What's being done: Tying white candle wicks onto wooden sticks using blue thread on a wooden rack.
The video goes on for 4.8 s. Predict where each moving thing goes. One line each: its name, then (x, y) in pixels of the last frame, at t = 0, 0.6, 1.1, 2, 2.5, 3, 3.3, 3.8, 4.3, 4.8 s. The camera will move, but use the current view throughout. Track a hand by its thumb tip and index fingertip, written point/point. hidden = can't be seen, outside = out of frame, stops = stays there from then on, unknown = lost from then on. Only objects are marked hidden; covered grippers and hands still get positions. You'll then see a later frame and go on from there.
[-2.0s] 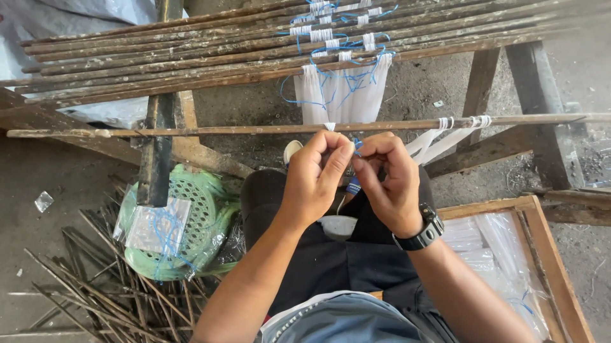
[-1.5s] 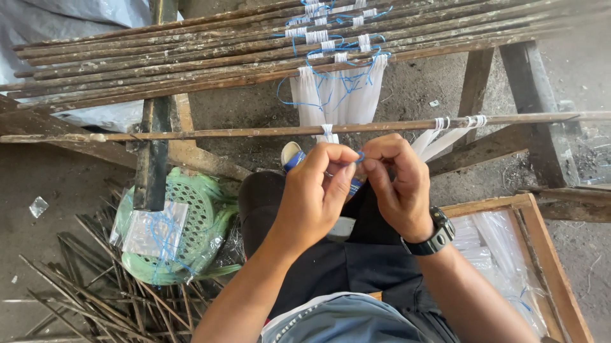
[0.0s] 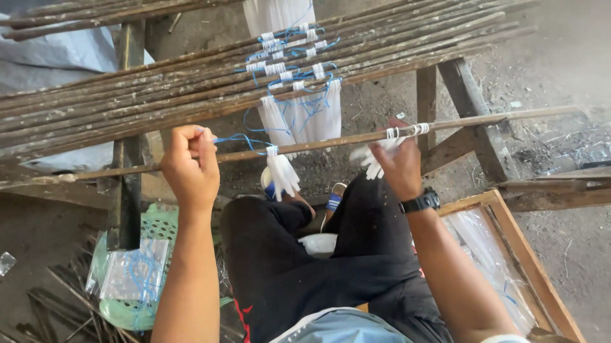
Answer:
light brown wooden stick with white candles: (296, 148) (286, 146) (280, 113) (297, 82) (246, 119) stops
dark wooden stick with white candles: hidden outside outside outside outside (271, 53) (301, 133) (261, 154) (253, 156) (255, 160)
piece of blue thread: (243, 141) (239, 145) (240, 118) (246, 105) stops
left hand: (200, 131)/(200, 136) (200, 129)/(201, 132) (205, 100)/(205, 105) (251, 8)/outside outside unknown
right hand: (370, 144)/(393, 121) (391, 131)/(386, 125) (384, 100)/(376, 100) (380, 39)/(395, 15) (379, 39)/(393, 19) (504, 37)/(488, 0) (473, 117)/(467, 97) (404, 119)/(396, 115) (341, 165)/(343, 147) (342, 159)/(346, 153)

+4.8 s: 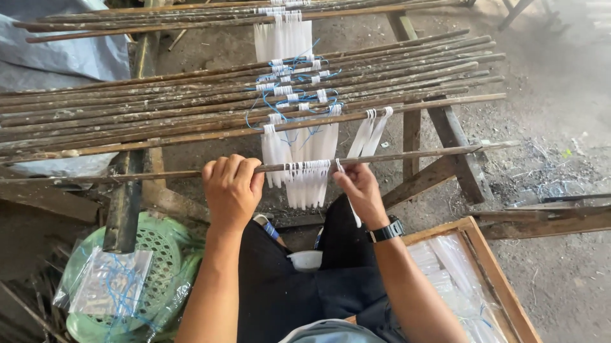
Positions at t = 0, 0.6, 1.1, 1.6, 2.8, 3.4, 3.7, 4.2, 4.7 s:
small bunch of white candles: (347, 191) (331, 191) (339, 194) (342, 193) (345, 191) (346, 205) (348, 186) (357, 194) (352, 169)
right hand: (338, 174)/(342, 170) (324, 184)/(325, 177) (330, 187)/(328, 177) (336, 176)/(332, 171) (356, 181)/(347, 168) (321, 176)/(329, 174) (327, 173)/(330, 171) (363, 177)/(364, 162) (350, 162)/(365, 159)

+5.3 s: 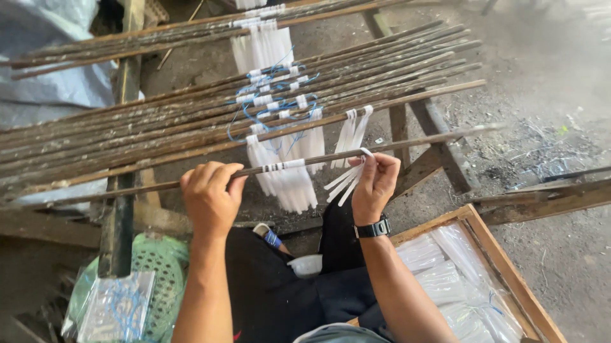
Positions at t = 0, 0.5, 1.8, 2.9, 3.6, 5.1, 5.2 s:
light brown wooden stick with white candles: (243, 141) (243, 141) (274, 129) (271, 133) (262, 98) (245, 153) (245, 153)
dark wooden stick with white candles: (253, 171) (271, 153) (278, 167) (278, 167) (278, 167) (278, 167) (285, 163)
small bunch of white candles: (347, 179) (504, 143) (542, 158) (541, 123) (474, 60) (368, 138) (368, 138)
left hand: (247, 174)/(239, 169) (209, 166)/(200, 159) (281, 133)/(272, 129) (277, 136)/(261, 131) (255, 108)/(237, 106) (259, 148)/(251, 146) (258, 161)/(248, 156)
right hand: (372, 157)/(373, 157) outside (545, 86)/(546, 90) (570, 14)/(564, 21) outside (404, 131)/(405, 121) (388, 158)/(385, 151)

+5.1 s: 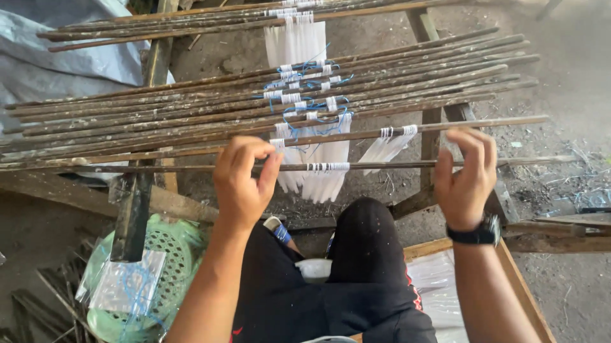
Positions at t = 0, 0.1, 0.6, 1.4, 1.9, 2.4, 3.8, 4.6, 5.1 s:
dark wooden stick with white candles: (301, 167) (306, 165) (306, 171) (304, 174) (303, 176) (307, 176) (306, 177) (327, 177) (291, 172)
small bunch of white candles: hidden hidden (332, 197) (349, 200) (352, 224) (369, 222) (399, 194) (366, 207) (366, 207)
left hand: (282, 151)/(274, 148) (279, 164)/(269, 158) (281, 178)/(265, 176) (281, 182)/(266, 179) (283, 183)/(268, 180) (284, 184)/(269, 180) (283, 185)/(267, 182) (278, 189)/(268, 184) (257, 271)/(250, 268)
right hand: (441, 150)/(444, 138) (419, 178)/(417, 169) (341, 183)/(347, 186) (363, 183)/(365, 181) (364, 208)/(361, 192) (345, 195)/(350, 190) (399, 201)/(403, 186) (335, 199)/(330, 185) (302, 181)/(300, 176)

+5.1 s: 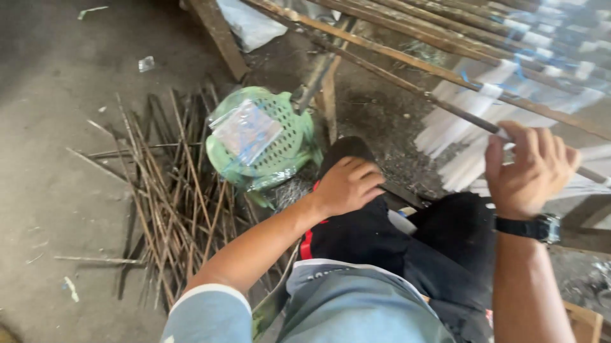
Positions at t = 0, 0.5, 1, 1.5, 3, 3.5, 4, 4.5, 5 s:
dark wooden stick with white candles: (477, 121) (485, 117) (487, 121) (479, 124) (498, 123) (498, 123) (498, 123) (498, 123) (485, 117)
piece of blue thread: hidden hidden (264, 132) (233, 88) (510, 208) (485, 232) (464, 222) (481, 218) (496, 110)
left hand: (384, 189)/(380, 183) (262, 152)/(264, 151) (271, 136)/(274, 142) (232, 84)/(234, 88) (474, 230)/(473, 234) (473, 232)/(471, 235) (469, 241)/(483, 210) (482, 215)/(486, 219) (493, 86)/(484, 88)
right hand: (500, 133)/(500, 128) (514, 145)/(509, 132) (505, 135)/(506, 132) (498, 135)/(501, 128) (494, 223)/(471, 205) (512, 249)/(477, 223) (485, 230)/(482, 234) (494, 220)/(487, 231) (514, 121)/(512, 123)

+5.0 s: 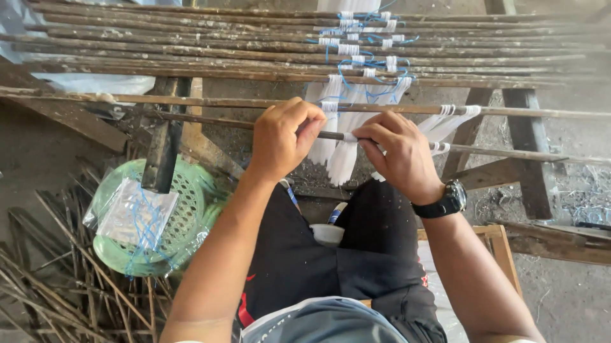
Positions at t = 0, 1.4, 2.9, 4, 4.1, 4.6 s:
dark wooden stick with white candles: (339, 136) (351, 133) (377, 136) stops
piece of blue thread: (339, 133) (345, 134) (354, 141) (416, 130) (420, 126) (407, 105)
left hand: (324, 118)/(319, 120) (330, 131)/(326, 136) (345, 138)/(346, 142) (415, 133)/(408, 130) (421, 123)/(417, 124) (410, 118)/(403, 122)
right hand: (358, 136)/(358, 137) (357, 131)/(366, 135) (367, 152)/(363, 140) (431, 126)/(437, 127) (435, 120)/(443, 123) (439, 109)/(426, 102)

